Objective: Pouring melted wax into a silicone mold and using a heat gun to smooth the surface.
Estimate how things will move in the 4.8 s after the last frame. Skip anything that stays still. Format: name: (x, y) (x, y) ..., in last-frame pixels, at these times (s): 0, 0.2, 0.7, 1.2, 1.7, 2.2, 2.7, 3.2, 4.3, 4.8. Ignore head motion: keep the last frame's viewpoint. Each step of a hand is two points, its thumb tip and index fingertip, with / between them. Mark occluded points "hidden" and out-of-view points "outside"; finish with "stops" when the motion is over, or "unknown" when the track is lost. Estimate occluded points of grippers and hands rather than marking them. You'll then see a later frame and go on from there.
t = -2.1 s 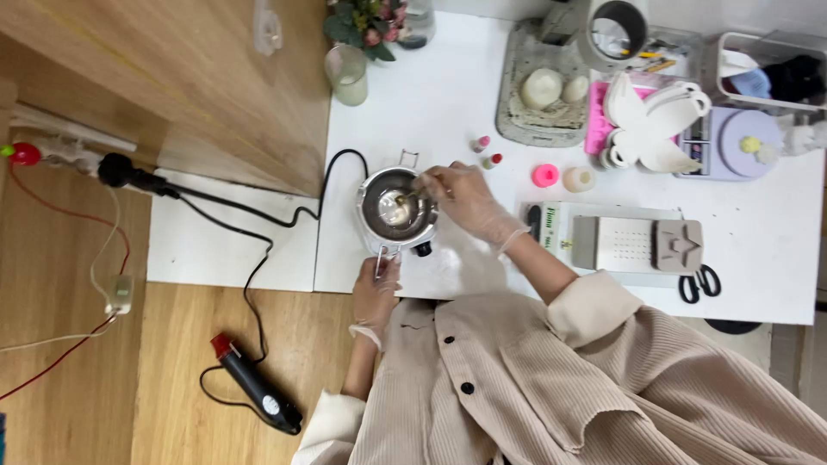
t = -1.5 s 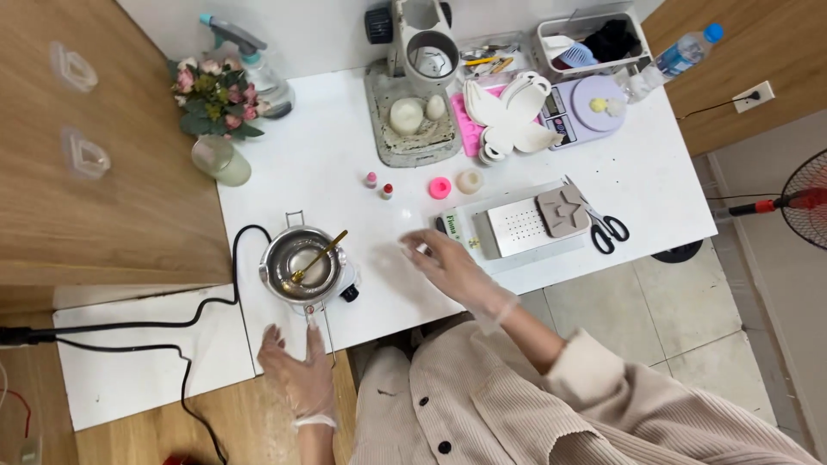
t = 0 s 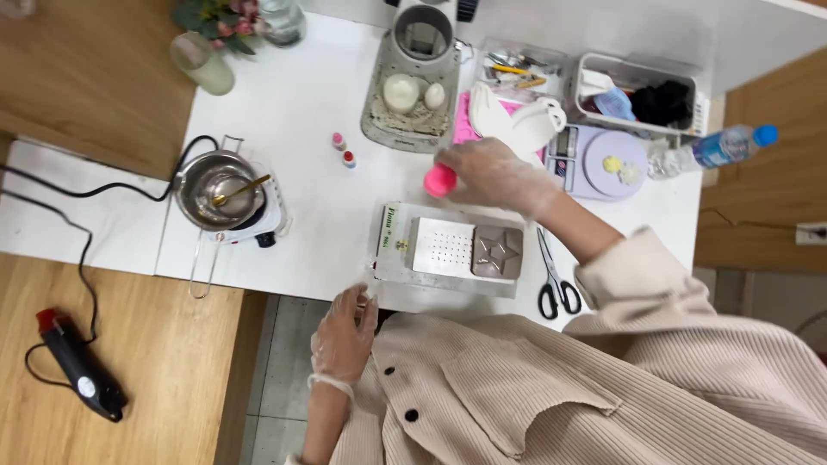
round pink silicone mold: (441, 180) (467, 229) (468, 239) (468, 230) stops
small white dye bottle: (349, 161) (349, 161) (349, 161) (386, 162) (416, 193) (467, 244) (459, 237) (461, 258) (434, 260) (429, 255)
red bottle cap: (348, 155) (348, 155) (348, 155) (387, 151) (417, 178) (480, 234) (477, 229) (476, 246) (526, 216) (527, 229)
left hand: (372, 303)/(363, 288) (383, 262)/(369, 249) (378, 176)/(355, 157) (399, 162)/(395, 154) (465, 254)/(465, 224) (470, 265)/(469, 236) (461, 258)/(463, 228) (459, 273)/(462, 245) (465, 275)/(448, 273) (458, 269)/(448, 264)
right hand: (445, 194)/(448, 166) (462, 248)/(476, 217) (462, 259)/(480, 223) (479, 259)/(501, 235) (474, 230)/(480, 252) (468, 256)/(484, 234) (467, 251)/(488, 236) (460, 268)/(472, 235) (523, 239)/(514, 218) (537, 229)/(521, 227)

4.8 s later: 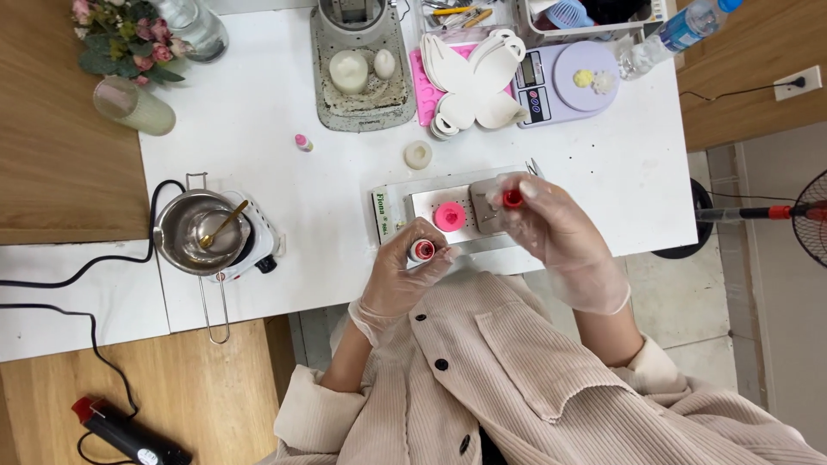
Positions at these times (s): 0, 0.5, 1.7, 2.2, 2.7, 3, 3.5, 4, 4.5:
small white dye bottle: (420, 252) (419, 256) (434, 266) (438, 266) (439, 258) (436, 243) (480, 222) (493, 214) (478, 202)
red bottle cap: (513, 198) (521, 208) (429, 220) (433, 222) (430, 214) (417, 196) (432, 188) (414, 216) (404, 221)
left hand: (453, 254)/(442, 252) (454, 260)/(441, 255) (468, 264)/(457, 227) (469, 261)/(455, 231) (470, 246)/(457, 206) (465, 232)/(433, 180) (488, 237)/(459, 182) (428, 223)/(425, 214) (413, 228)/(402, 231)
right hand: (522, 190)/(504, 191) (531, 220)/(516, 194) (429, 244)/(442, 198) (431, 245)/(441, 207) (449, 243)/(472, 201) (450, 256)/(450, 223) (473, 235)/(473, 213) (493, 233)/(495, 204) (482, 213)/(478, 188)

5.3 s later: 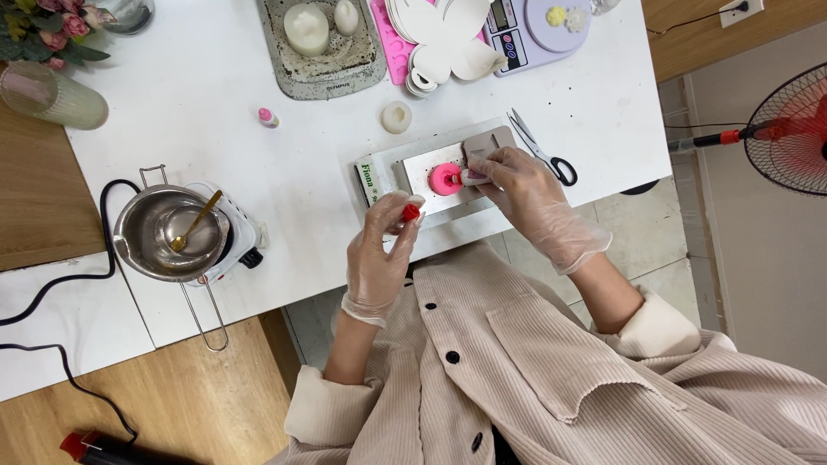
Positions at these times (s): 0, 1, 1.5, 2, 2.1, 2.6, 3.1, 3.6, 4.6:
small white dye bottle: (473, 177) (473, 177) (479, 178) (489, 179) (488, 182) (497, 180) (487, 177) (487, 179) (486, 186)
red bottle cap: (410, 212) (406, 213) (404, 211) (412, 198) (418, 195) (425, 195) (419, 201) (419, 202) (425, 196)
left hand: (416, 225)/(404, 196) (414, 223)/(406, 203) (413, 219)/(405, 202) (421, 206)/(417, 193) (426, 202)/(424, 189) (432, 202)/(431, 191) (427, 209)/(424, 199) (426, 210)/(423, 198) (431, 204)/(428, 194)
right hand: (479, 188)/(472, 164) (477, 190)/(471, 165) (485, 190)/(475, 164) (494, 196)/(490, 169) (494, 198)/(490, 172) (504, 196)/(496, 164) (492, 190)/(484, 164) (493, 191)/(485, 167) (496, 202)/(488, 176)

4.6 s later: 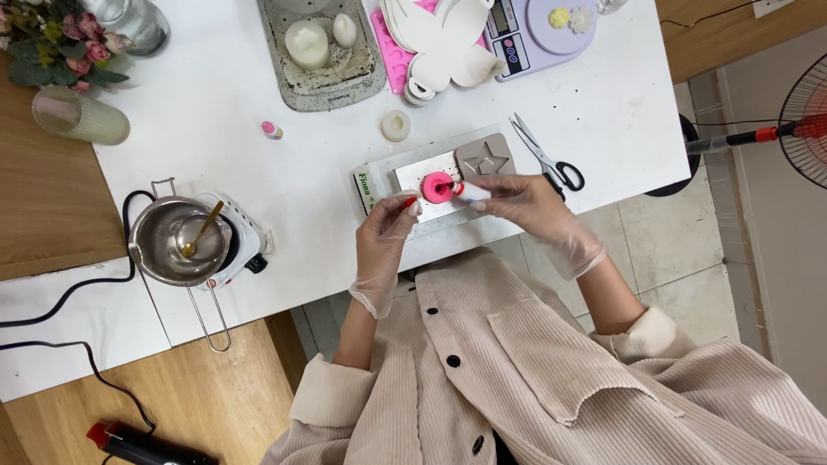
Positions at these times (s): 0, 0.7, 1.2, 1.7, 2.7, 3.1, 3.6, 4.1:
small white dye bottle: (472, 191) (456, 211) (449, 232) (305, 421) outside outside outside outside
red bottle cap: (410, 201) (422, 204) (412, 244) outside outside outside outside hidden
left hand: (416, 209)/(414, 199) (425, 213)/(426, 194) (418, 256)/(419, 232) outside outside outside unknown
right hand: (481, 207)/(474, 181) (470, 220)/(449, 202) (462, 252)/(449, 217) (323, 435)/(288, 416) outside outside outside outside

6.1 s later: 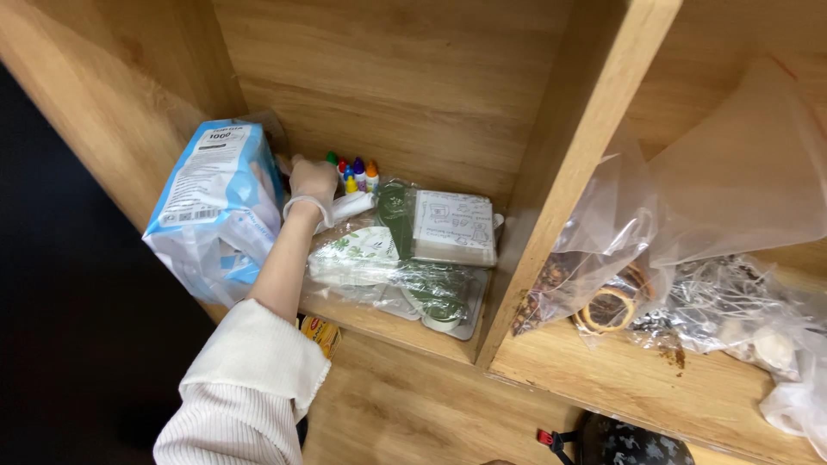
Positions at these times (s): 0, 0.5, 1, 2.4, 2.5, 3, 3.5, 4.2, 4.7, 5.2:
left hand: (329, 161)/(311, 162) (339, 135)/(317, 126) (552, 406)/(540, 374) unknown

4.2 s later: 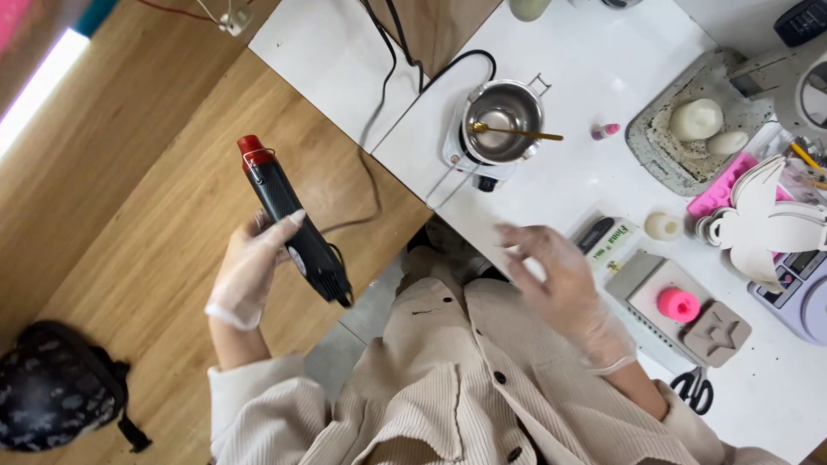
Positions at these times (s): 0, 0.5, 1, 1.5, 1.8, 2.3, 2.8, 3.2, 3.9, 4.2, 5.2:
black heat gun with red nozzle: (295, 222) (437, 407) (611, 403) (630, 344) (667, 289) outside outside outside (798, 389) (801, 384) (798, 379)
left hand: (295, 216)/(296, 212) (450, 372)/(410, 318) (553, 420)/(523, 364) (542, 342)/(608, 291) (529, 194)/(549, 169) unknown
right hand: (510, 253)/(505, 217) (458, 373)/(429, 426) (571, 355)/(584, 344) (596, 344)/(655, 311) (564, 312)/(603, 266) (763, 254)/outside outside outside outside outside outside

